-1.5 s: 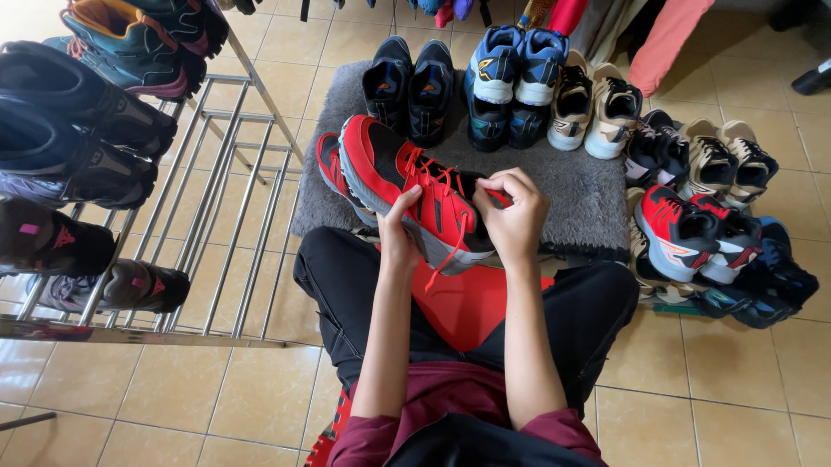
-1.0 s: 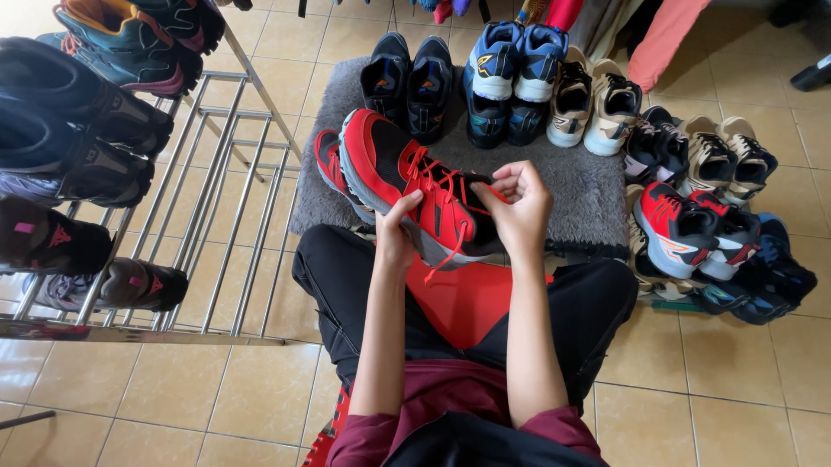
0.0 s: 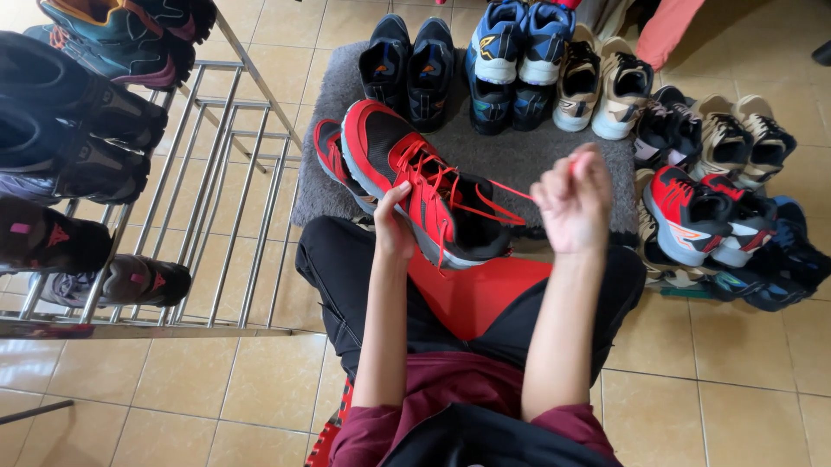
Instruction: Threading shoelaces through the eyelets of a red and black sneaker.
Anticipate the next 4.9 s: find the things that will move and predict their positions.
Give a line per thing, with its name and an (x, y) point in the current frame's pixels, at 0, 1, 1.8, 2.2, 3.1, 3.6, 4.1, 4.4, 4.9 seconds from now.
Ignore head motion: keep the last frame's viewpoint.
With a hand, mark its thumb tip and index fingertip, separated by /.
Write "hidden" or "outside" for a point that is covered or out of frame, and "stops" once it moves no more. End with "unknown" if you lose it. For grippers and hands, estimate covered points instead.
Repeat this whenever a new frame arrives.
red and black sneaker: (422, 184) (471, 198) (480, 197) stops
red shoelace: (467, 192) (482, 187) (486, 186) (484, 185) (486, 184) (490, 182) (487, 179) (484, 178) (493, 152)
left hand: (405, 185)/(402, 173) (459, 176)/(445, 177) (470, 179)/(464, 189) (443, 190)/(445, 201) (489, 203)/(485, 195) (491, 193)/(485, 193) (454, 187)/(449, 198) (431, 162)/(428, 165) (499, 114)/(504, 105)
right hand: (590, 156)/(576, 156) (510, 201)/(511, 208) (509, 214)/(514, 215) (523, 195)/(522, 201) (508, 199)/(505, 207) (520, 192)/(521, 193) (535, 202)/(535, 207) (545, 180)/(545, 183) (524, 138)/(526, 102)

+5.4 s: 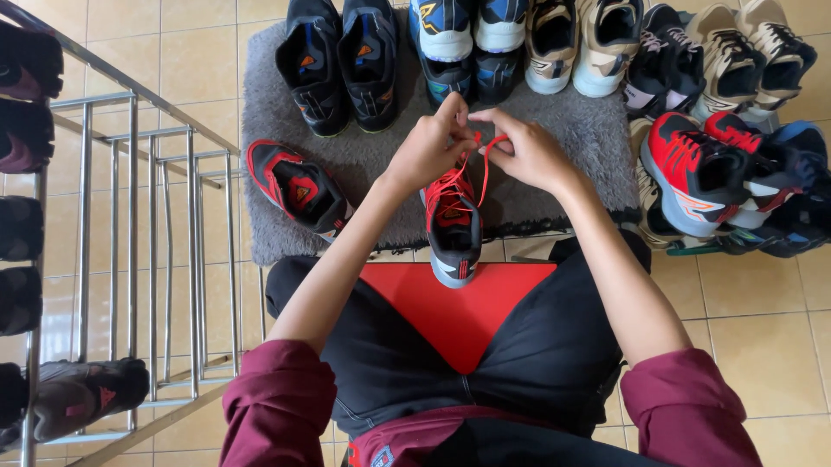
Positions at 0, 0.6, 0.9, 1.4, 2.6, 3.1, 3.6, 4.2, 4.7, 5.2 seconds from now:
red shoelace: (462, 173) (496, 156) (502, 159) (482, 194) (456, 202) (458, 210) (454, 186) (452, 196) stops
left hand: (477, 148)/(466, 123) (489, 199)/(488, 190) (464, 173)/(483, 193) (476, 185)/(480, 198) (451, 182)/(471, 182) (449, 200)/(445, 198) (454, 206)/(461, 204) (463, 191)/(461, 185) (445, 200)/(455, 193) (443, 199)/(447, 197)
right hand: (485, 155)/(475, 120) (525, 110)/(519, 125) (562, 115)/(554, 136) (497, 205)/(478, 175) (460, 233)/(457, 247) (483, 216)/(481, 230) (461, 190)/(455, 193) (454, 199)/(453, 210) (462, 196)/(454, 203) (455, 195)/(451, 202)

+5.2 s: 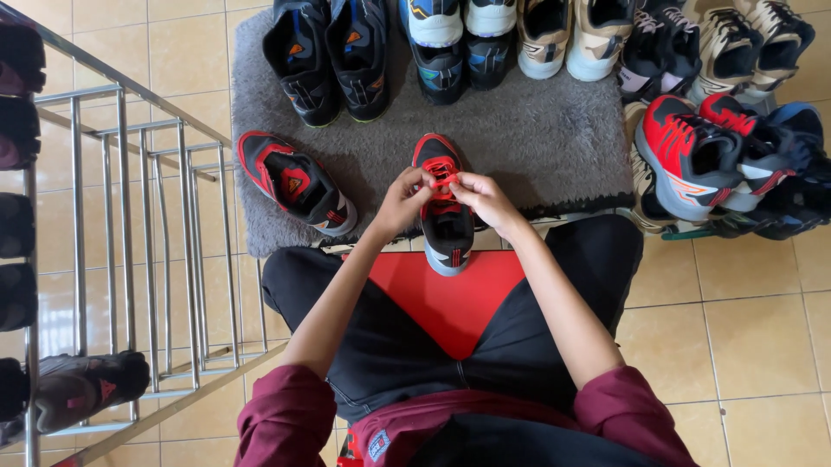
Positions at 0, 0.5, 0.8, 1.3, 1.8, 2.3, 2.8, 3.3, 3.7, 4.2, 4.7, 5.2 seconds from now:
red shoelace: (443, 183) (445, 192) (444, 192) (438, 184) (436, 176) (433, 177) (433, 183) (440, 196) (433, 198) (426, 196) (432, 198) (424, 197)
left hand: (434, 186)/(438, 184) (439, 174)/(440, 171) (444, 170)/(444, 164) (423, 161)/(434, 154) (421, 155)/(424, 148) (405, 155)/(424, 145) (424, 168)/(431, 159) (443, 225)/(432, 215) (436, 210)/(422, 210) (427, 210)/(418, 214) (440, 213)/(428, 213) (425, 214)/(416, 216)
right hand: (445, 182)/(442, 189) (450, 186)/(446, 186) (432, 200)/(429, 185) (435, 192)/(440, 203) (440, 187)/(445, 196) (430, 175)/(433, 185) (456, 181)/(452, 175) (455, 220)/(460, 215) (454, 217)/(463, 216) (451, 214)/(448, 212) (458, 235)/(468, 214) (454, 206)/(457, 206)

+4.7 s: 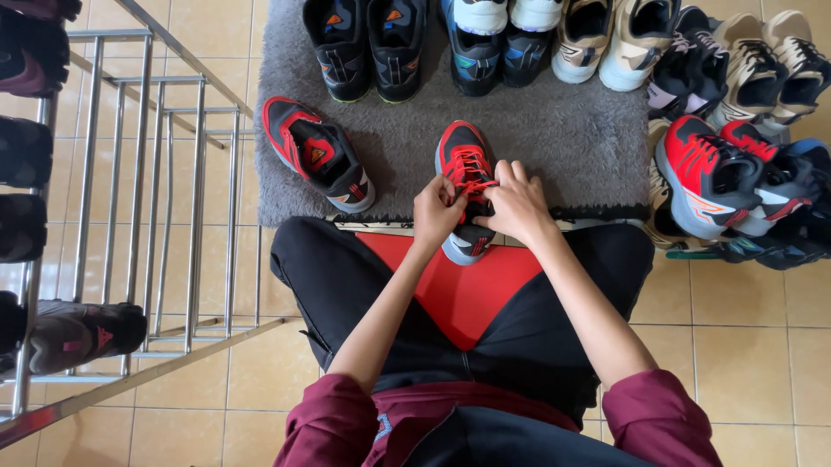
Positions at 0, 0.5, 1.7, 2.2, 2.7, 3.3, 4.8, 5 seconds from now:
red and black sneaker: (467, 191) (463, 191) (466, 191) (465, 191) (466, 190) (480, 190) (609, 157) (609, 157)
red and black sneaker: (318, 154) (318, 154) (318, 154) (318, 154) (318, 154) (318, 154) (315, 151) (381, 155)
red shoelace: (469, 175) (462, 173) (623, 134) stops
left hand: (464, 198)/(451, 197) (447, 198)/(438, 198) (469, 190)/(465, 185) (455, 187)/(450, 191) (455, 209)/(440, 195) (424, 216)/(420, 209) (371, 191)/(342, 180) (422, 224)/(400, 210)
right hand: (478, 222)/(490, 203) (478, 193)/(481, 192) (475, 191)/(482, 184) (479, 190)/(480, 182) (485, 202)/(494, 197) (506, 210)/(513, 197) (466, 226)/(469, 197) (468, 222)/(471, 197)

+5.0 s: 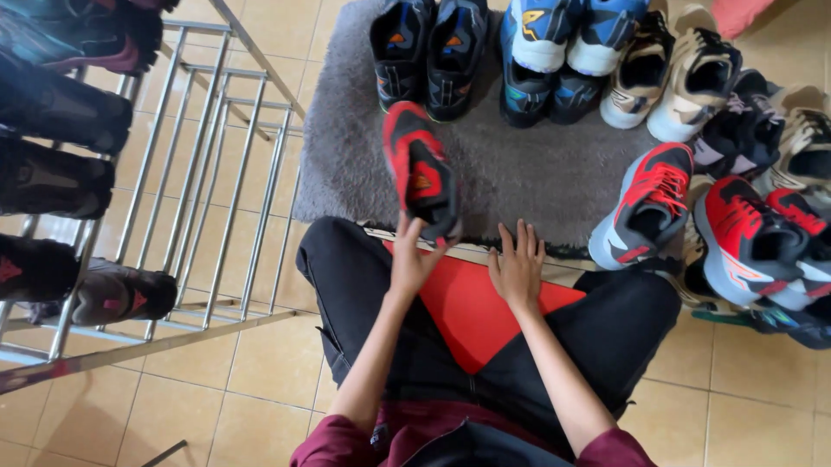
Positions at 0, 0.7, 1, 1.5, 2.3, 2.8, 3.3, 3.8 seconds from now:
red and black sneaker: (422, 173) (483, 202) (481, 201) (482, 198) (481, 202) (485, 221) stops
bundled red shoelace: hidden hidden hidden hidden hidden (496, 203) (488, 215) (480, 224)
left hand: (450, 244)/(430, 227) (491, 277)/(456, 223) (495, 279)/(457, 220) (495, 274)/(457, 216) (480, 282)/(459, 221) (466, 217)/(464, 181) (484, 220)/(469, 199) (482, 227)/(466, 212)
right hand: (494, 249)/(501, 226) (512, 219)/(510, 202) (493, 223)/(494, 201) (496, 158)/(506, 156) (484, 213)/(483, 206) (523, 205)/(524, 191) (535, 218)/(528, 212) (523, 238)/(517, 219)

